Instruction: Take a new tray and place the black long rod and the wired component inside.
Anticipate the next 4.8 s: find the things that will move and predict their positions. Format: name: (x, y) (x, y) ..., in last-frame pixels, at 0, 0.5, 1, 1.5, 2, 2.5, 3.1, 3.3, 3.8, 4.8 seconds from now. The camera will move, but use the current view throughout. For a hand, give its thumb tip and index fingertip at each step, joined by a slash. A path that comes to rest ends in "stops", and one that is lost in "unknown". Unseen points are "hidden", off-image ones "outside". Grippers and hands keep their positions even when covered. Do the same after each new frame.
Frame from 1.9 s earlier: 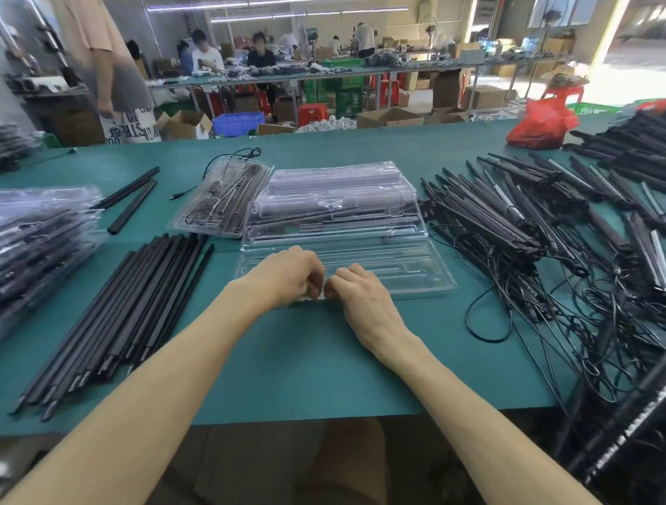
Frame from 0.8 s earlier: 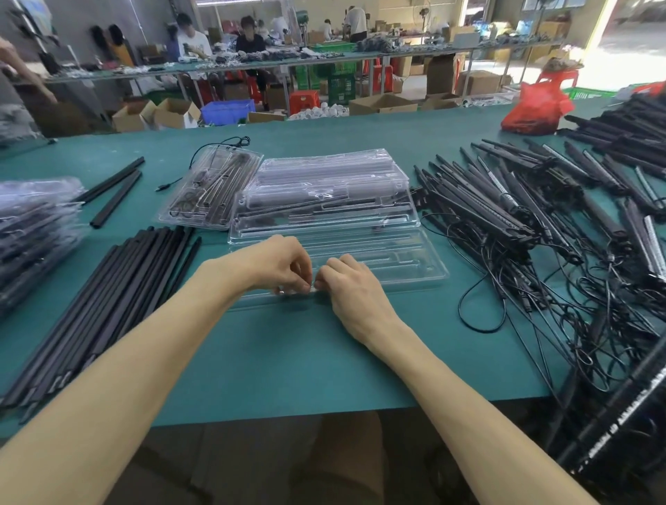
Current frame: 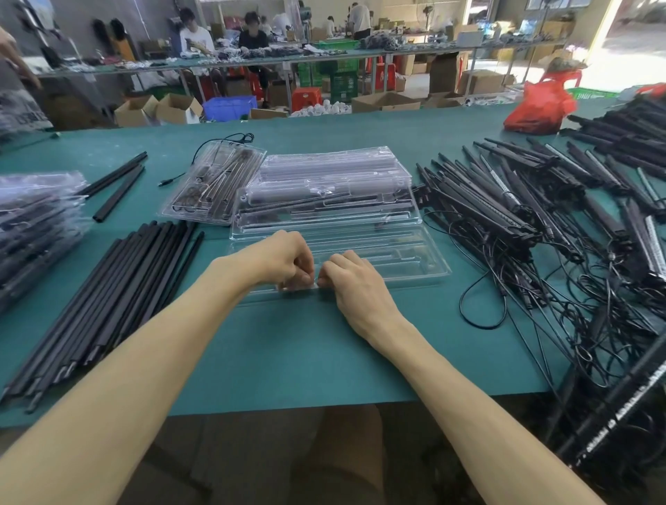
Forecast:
clear plastic clamshell tray: (331, 235) (332, 235) (333, 234) (278, 227) (284, 241) (282, 245) (280, 247) (279, 248) (277, 247) (270, 248)
left hand: (299, 280)/(306, 284) (309, 282)/(311, 285) (322, 278)/(313, 273) (251, 257)/(266, 253) (309, 290)/(303, 277) (396, 250)/(360, 278) (400, 274)/(359, 279) (399, 270)/(368, 280) (388, 270)/(356, 281) (387, 267)/(379, 267)
right hand: (334, 277)/(327, 280) (329, 276)/(326, 281) (325, 273)/(328, 277) (364, 270)/(358, 279) (383, 265)/(392, 266) (369, 279)/(377, 273) (362, 287)/(390, 257) (363, 285)/(389, 255) (372, 276)/(389, 257) (374, 285)/(385, 262)

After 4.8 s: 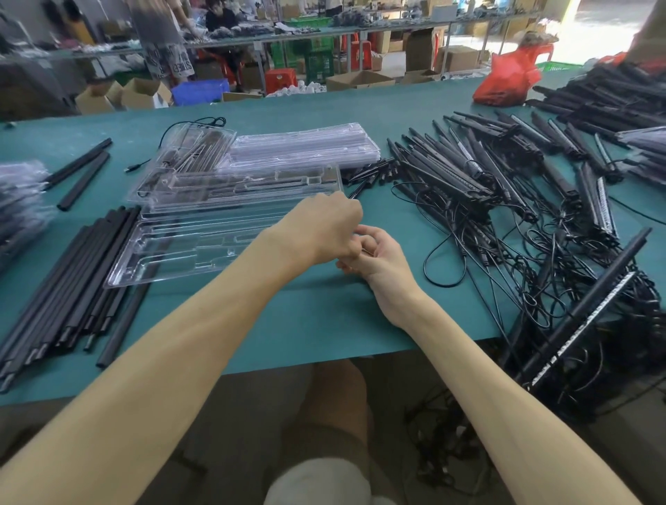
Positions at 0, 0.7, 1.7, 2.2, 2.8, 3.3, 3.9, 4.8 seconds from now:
clear plastic clamshell tray: (231, 222) (217, 233) (213, 238) (214, 241) (219, 237) (235, 228) (252, 217) (246, 157)
clear plastic clamshell tray: hidden hidden hidden hidden hidden hidden (273, 229) (297, 220)
left hand: (348, 235)/(338, 234) (350, 230)/(335, 239) (357, 220)/(338, 229) (352, 226)/(340, 232) (363, 230)/(344, 225) (324, 244)/(316, 223) (242, 222)/(268, 197) (245, 161)/(266, 142)
right hand: (337, 253)/(348, 232) (338, 245)/(347, 239) (357, 232)/(344, 241) (351, 241)/(341, 248) (355, 251)/(342, 244) (357, 254)/(351, 229) (351, 249)/(362, 228) (364, 248)/(352, 238)

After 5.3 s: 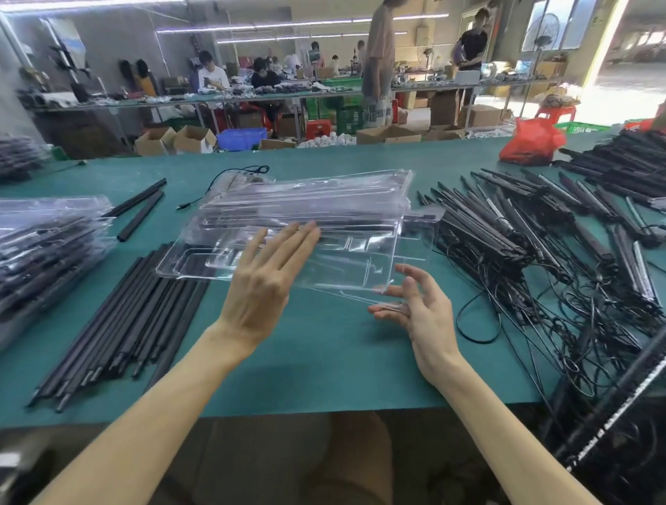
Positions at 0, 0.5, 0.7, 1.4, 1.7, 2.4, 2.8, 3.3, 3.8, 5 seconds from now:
clear plastic clamshell tray: (297, 234) (288, 242) (296, 239) (325, 303) (323, 302) (340, 285) (344, 289) (330, 287) (328, 294) (315, 304)
clear plastic clamshell tray: (359, 255) (351, 210) (360, 211) (401, 209) (403, 166) (348, 172) (333, 192) stops
left hand: (269, 264)/(308, 229) (258, 278)/(294, 247) (270, 284)/(307, 255) (314, 336)/(340, 316) (319, 336)/(344, 319) (344, 333)/(369, 295) (354, 345)/(369, 299) (374, 340)/(365, 296) (355, 322)/(360, 314) (367, 278)/(359, 261)
right hand: (407, 273)/(395, 267) (406, 273)/(392, 262) (409, 274)/(396, 267) (447, 250)/(433, 239) (442, 195)/(430, 191) (406, 186)/(398, 193) (373, 190)/(379, 195) (361, 273)/(358, 262) (373, 308)/(364, 288) (381, 313)/(372, 296)

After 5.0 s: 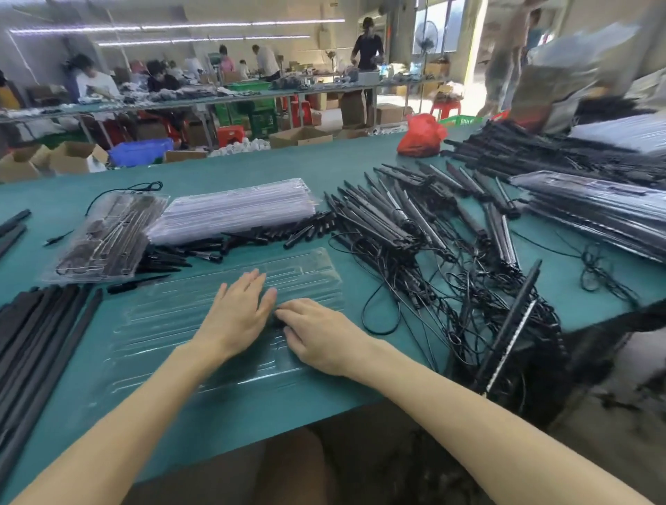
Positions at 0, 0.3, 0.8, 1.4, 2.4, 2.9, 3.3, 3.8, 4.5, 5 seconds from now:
clear plastic clamshell tray: (219, 328) (229, 326) (237, 320) stops
black light bar bundle with cable: hidden hidden hidden hidden hidden hidden (407, 196) (407, 196) (402, 197) (404, 182)
black light bar bundle with cable: hidden hidden (420, 211) (427, 204) (428, 196) (444, 203) (453, 218) stops
left hand: (272, 289)/(264, 273) (278, 291)/(276, 271) (283, 289)/(277, 270) stops
right hand: (286, 324)/(278, 308) (301, 292)/(293, 284) (441, 225)/(450, 232) (436, 213)/(441, 217) (437, 209)/(434, 218) (452, 221)/(459, 237) (401, 194)/(399, 219) (424, 223)/(421, 225) (405, 214)/(423, 225) (416, 191)/(414, 200)

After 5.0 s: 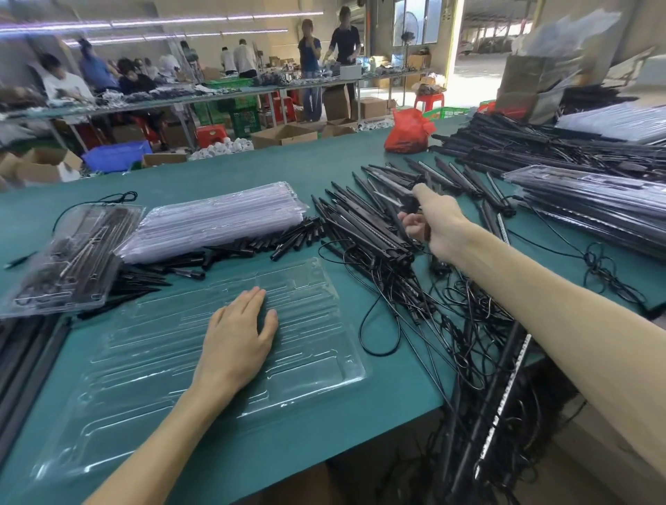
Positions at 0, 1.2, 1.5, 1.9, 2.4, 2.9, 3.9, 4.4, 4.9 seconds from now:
black light bar bundle with cable: (398, 191) (186, 272) (209, 270) (278, 285) (338, 320) (343, 317) (362, 248) (367, 251) (356, 260)
left hand: (272, 309)/(262, 286) (206, 259)/(207, 263) (226, 264)/(229, 269) (299, 266)/(290, 283) (359, 336)/(354, 325) (351, 311)/(356, 314) (365, 246)/(362, 247) (370, 245)/(361, 252) (366, 260)/(362, 261)
right hand: (409, 197)/(408, 206) (408, 302)/(401, 304) (428, 248)/(415, 240) (349, 289)/(329, 280) (360, 323)/(351, 306) (432, 312)/(453, 269) (480, 319)/(484, 297) (492, 279)/(496, 280) (487, 236)/(484, 241)

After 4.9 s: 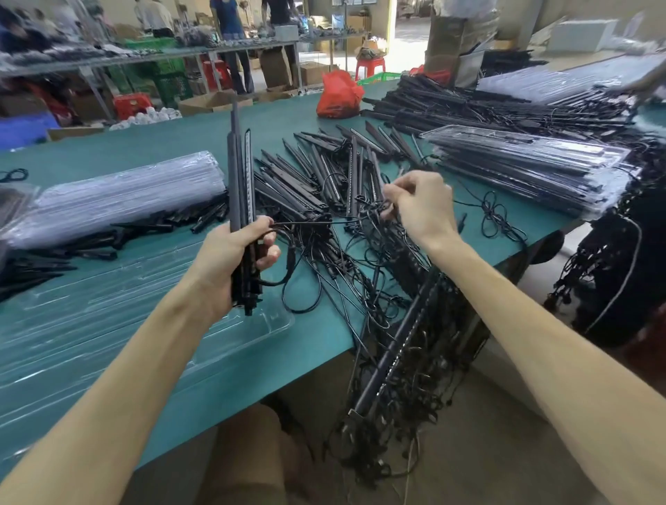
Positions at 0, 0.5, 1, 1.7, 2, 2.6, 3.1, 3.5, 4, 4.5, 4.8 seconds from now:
black light bar bundle with cable: (242, 213) (213, 230) (227, 237) (229, 241) (236, 242) (344, 225) (320, 202) (335, 170) (312, 197) stops
left hand: (270, 218)/(268, 220) (239, 237)/(237, 243) (254, 247)/(252, 252) (253, 249)/(254, 255) (259, 255)/(256, 256) (355, 256)/(341, 235) (331, 238)/(319, 218) (348, 213)/(332, 192) (327, 230)/(314, 214) (333, 219)/(324, 207) (332, 224)/(323, 213)
right hand: (386, 188)/(385, 193) (372, 234)/(368, 223) (386, 228)/(362, 210) (382, 232)/(366, 233) (362, 241)/(370, 223) (367, 246)/(364, 228) (356, 277)/(370, 237) (382, 260)/(385, 232) (406, 226)/(397, 228) (425, 257)/(414, 250) (416, 273)/(421, 272)

